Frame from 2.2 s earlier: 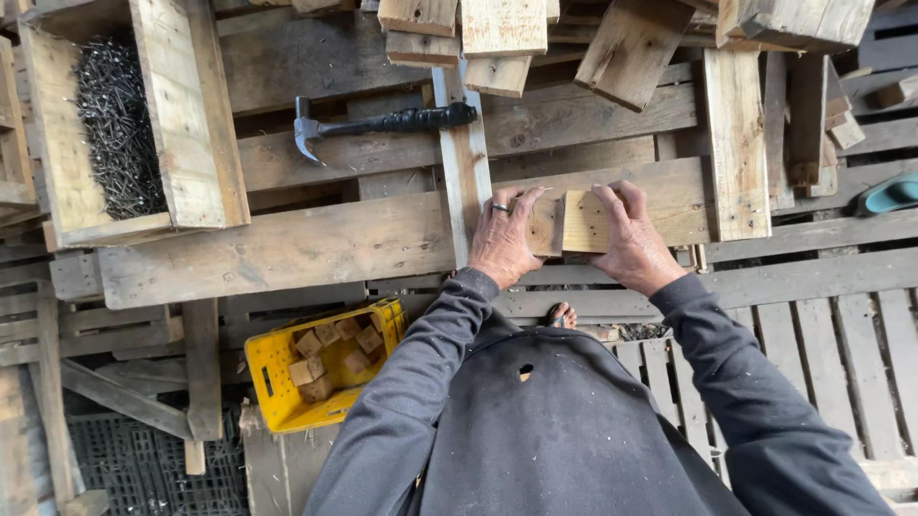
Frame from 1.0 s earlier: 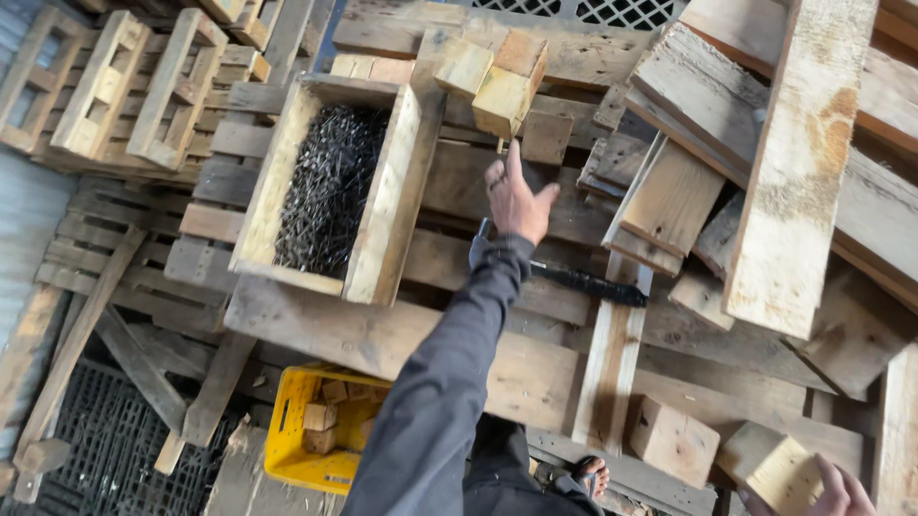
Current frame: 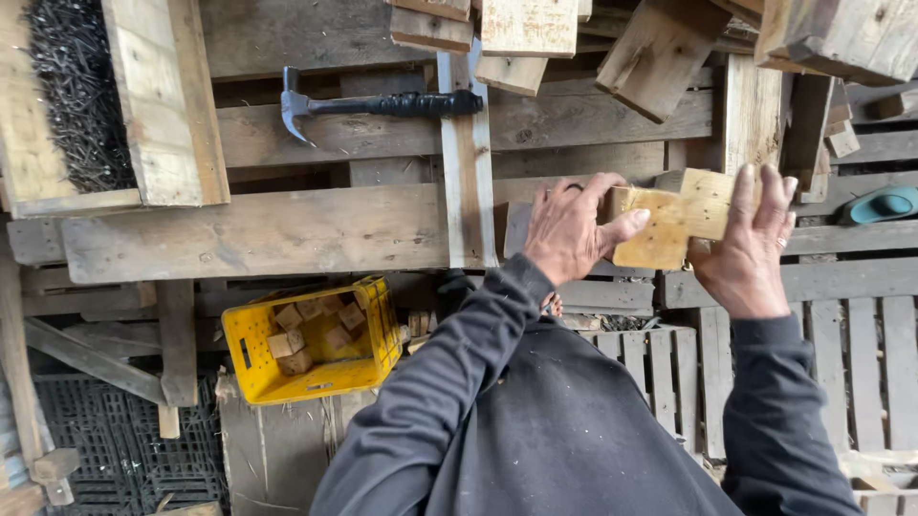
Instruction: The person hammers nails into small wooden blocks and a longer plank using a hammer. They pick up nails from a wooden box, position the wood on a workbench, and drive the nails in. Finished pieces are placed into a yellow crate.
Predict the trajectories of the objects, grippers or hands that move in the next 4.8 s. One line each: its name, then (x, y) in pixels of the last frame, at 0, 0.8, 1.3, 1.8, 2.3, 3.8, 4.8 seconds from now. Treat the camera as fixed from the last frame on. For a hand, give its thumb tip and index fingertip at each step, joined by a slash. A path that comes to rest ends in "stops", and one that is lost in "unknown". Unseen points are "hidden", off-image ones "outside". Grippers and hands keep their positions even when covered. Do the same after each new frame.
claw hammer with black grip: (376, 105) (376, 105) (376, 105) (376, 105) (376, 105) (345, 96) (438, 219)
pinkish wooden block: (519, 229) (530, 238) (517, 209) stops
pale wooden block: (703, 204) (698, 209) (679, 185) (278, 284) (80, 225) stops
orange-brown wooden block: (648, 228) (584, 233) (582, 209) stops
pale yellow wooden block with nail marks: outside outside outside outside outside (299, 205) (361, 177)
left hand: (633, 222)/(610, 184) (524, 278)/(531, 202) (614, 320)/(571, 208) (271, 302)/(243, 305) (121, 213)/(41, 270) (339, 227)/(259, 201) (395, 203)/(322, 166)
right hand: (684, 247)/(732, 167) (587, 283)/(611, 209) (652, 230)/(705, 144) (416, 327)/(377, 288) (360, 193)/(343, 153) (398, 129)/(409, 106) (466, 272)/(478, 272)

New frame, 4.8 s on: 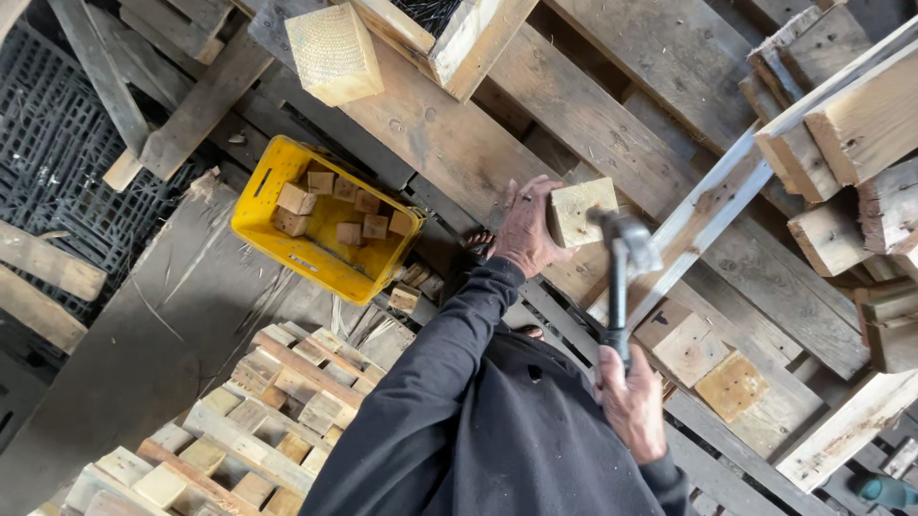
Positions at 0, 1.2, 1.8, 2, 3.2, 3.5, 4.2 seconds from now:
claw hammer with black grip: (618, 298) (787, 369) (826, 509) (642, 312) (666, 196) (617, 176) (646, 306)
pale yellow wooden block with nail marks: (582, 212) (592, 209) (595, 208) (596, 213) (532, 167) (529, 185) (575, 216)
left hand: (584, 250)/(564, 179) (595, 247)/(571, 176) (591, 245)/(569, 180) (592, 241)/(568, 176) (481, 149)/(543, 179) (484, 165)/(540, 200) (557, 272)/(513, 206)
right hand: (609, 355)/(607, 357) (695, 424)/(690, 401) (764, 476)/(745, 430) (635, 362)/(631, 372) (652, 261)/(667, 246) (611, 226)/(636, 200) (623, 369)/(625, 347)

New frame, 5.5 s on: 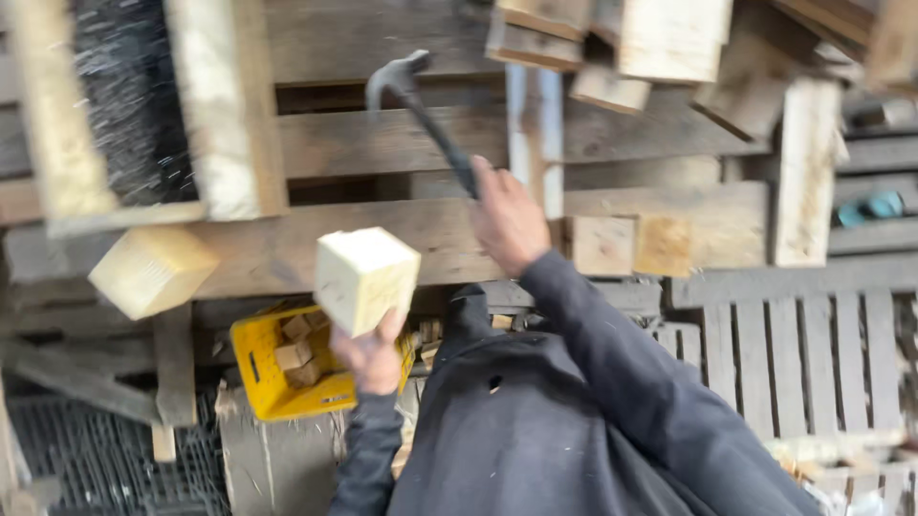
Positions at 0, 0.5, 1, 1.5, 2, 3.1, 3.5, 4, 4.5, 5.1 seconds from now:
claw hammer with black grip: (436, 132) (455, 157) stops
pinkish wooden block: (602, 245) (602, 245) (602, 245) (602, 245) (602, 245) (602, 245) (595, 238) (597, 264) (610, 263) (591, 244)
orange-brown wooden block: (663, 245) (663, 245) (663, 245) (678, 267) (701, 262) (728, 256) (728, 256) (728, 256) (728, 256) (463, 243)
pale yellow wooden block with nail marks: (367, 278) (660, 273) (764, 261) (736, 258) (743, 258) (766, 250) stops
left hand: (402, 302)/(371, 279) (635, 321)/(627, 234) (666, 295)/(693, 186) (617, 278)/(713, 234) (668, 292)/(694, 226) (554, 256)/(525, 174) (433, 258)/(414, 232) (461, 283)/(458, 263) (715, 312)/(711, 222) (463, 283)/(452, 211)
right hand: (476, 203)/(481, 159) (643, 335)/(690, 286) (746, 300)/(800, 230) (736, 289)/(773, 227) (755, 289)/(770, 225) (608, 291)/(630, 226) (601, 268)/(614, 203) (580, 305)/(626, 264) (596, 318)/(622, 277) (598, 278)/(606, 214)

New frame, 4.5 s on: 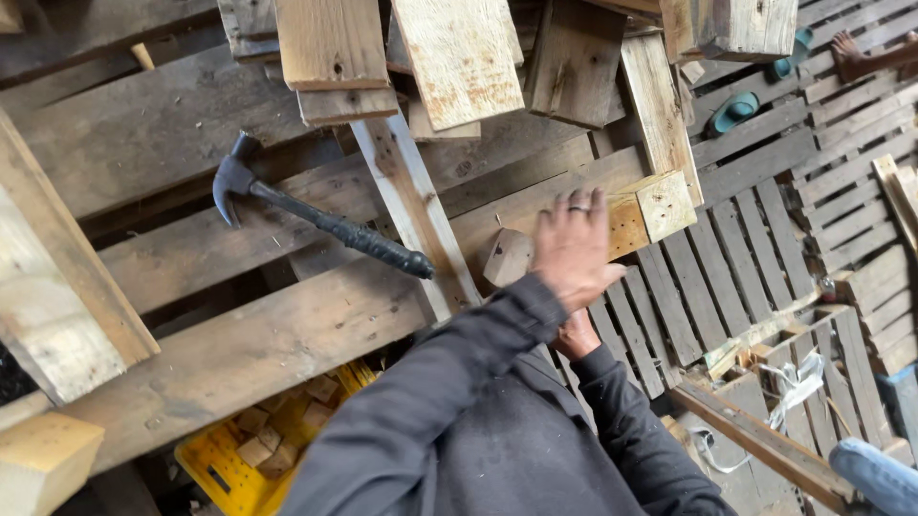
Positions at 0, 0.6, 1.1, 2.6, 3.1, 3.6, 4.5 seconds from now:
pinkish wooden block: (511, 259) (483, 246) (487, 246) (488, 242) (488, 245) (486, 240) (508, 211)
orange-brown wooden block: (622, 225) (348, 309) (343, 325) (369, 305) (378, 300) (400, 311) (374, 311)
left hand: (618, 273)/(586, 190) (370, 337)/(328, 272) (356, 349)/(327, 287) (366, 339)/(350, 243) (383, 329)/(374, 244) (405, 335)/(391, 251) (397, 326)/(318, 264)
right hand: (521, 309)/(530, 263) (509, 272)/(491, 212) (497, 274)/(490, 209) (493, 272)/(491, 206) (498, 277)/(495, 208) (492, 273)/(490, 204) (515, 241)/(485, 219)

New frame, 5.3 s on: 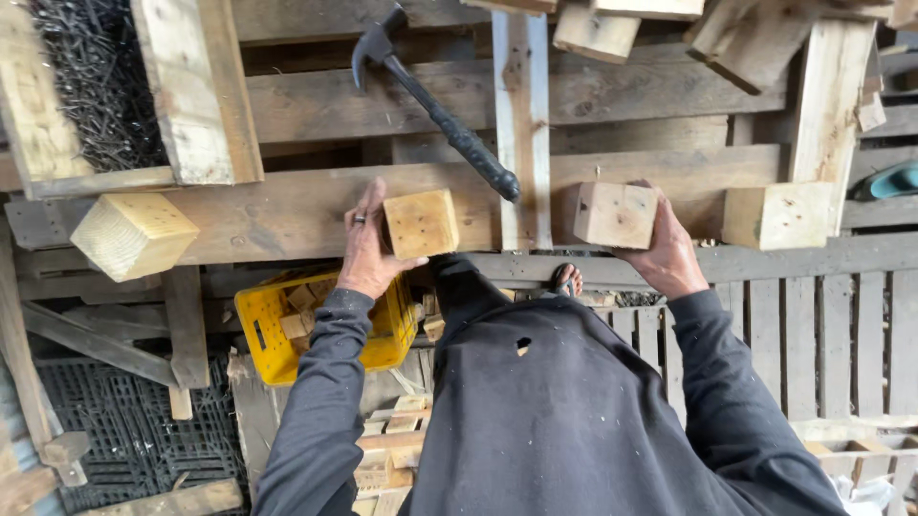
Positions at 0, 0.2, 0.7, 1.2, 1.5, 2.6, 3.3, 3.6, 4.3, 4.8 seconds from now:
pale yellow wooden block with nail marks: (777, 216) (777, 216) (777, 216) (777, 216) (777, 216) hidden (701, 259) (704, 267) (730, 244) (733, 241)
long pale wooden plank: (648, 9) (648, 9) (648, 9) outside outside (614, 238) (676, 221) (677, 230) (652, 246) (653, 245)
left hand: (422, 265)/(379, 180) (433, 276)/(354, 202) (409, 195)/(389, 168) outside outside (687, 294)/(708, 201) (772, 245)/(806, 161) (762, 263)/(801, 186) (728, 275)/(775, 209) (732, 274)/(772, 208)
right hand: (607, 248)/(637, 180) (603, 249)/(628, 181) (638, 187)/(643, 152) outside (746, 35)/outside (759, 290)/(818, 229) (665, 280)/(745, 250) (662, 284)/(741, 260) (670, 264)/(752, 246) (670, 265)/(751, 249)

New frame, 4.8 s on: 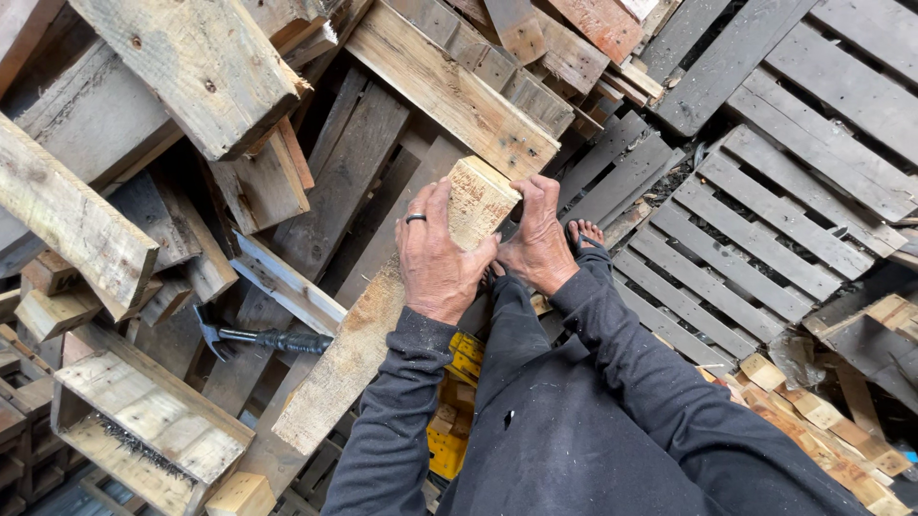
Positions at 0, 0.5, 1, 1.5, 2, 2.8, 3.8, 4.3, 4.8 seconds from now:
pale yellow wooden block with nail marks: (501, 186) (502, 187) (506, 188) (463, 221) (461, 219) (489, 178) hidden hidden hidden
long pale wooden plank: (384, 307) (381, 309) (385, 312) (348, 300) (355, 300) (385, 315) (419, 298) (473, 155) (473, 155)
left hand: (493, 239)/(443, 180) (498, 245)/(444, 185) (495, 242)/(445, 186) (427, 212)/(347, 153) (433, 213)/(356, 153) (488, 242)/(432, 172) (515, 230)/(440, 163) (360, 304)/(353, 278) (155, 502)/(145, 498)
right hand: (490, 243)/(516, 181) (494, 248)/(522, 189) (492, 248)/(523, 187) (497, 262)/(509, 248) (488, 263)/(501, 211) (490, 244)/(512, 182) (531, 240)/(545, 182) (415, 283)/(406, 276) (162, 458)/(154, 460)

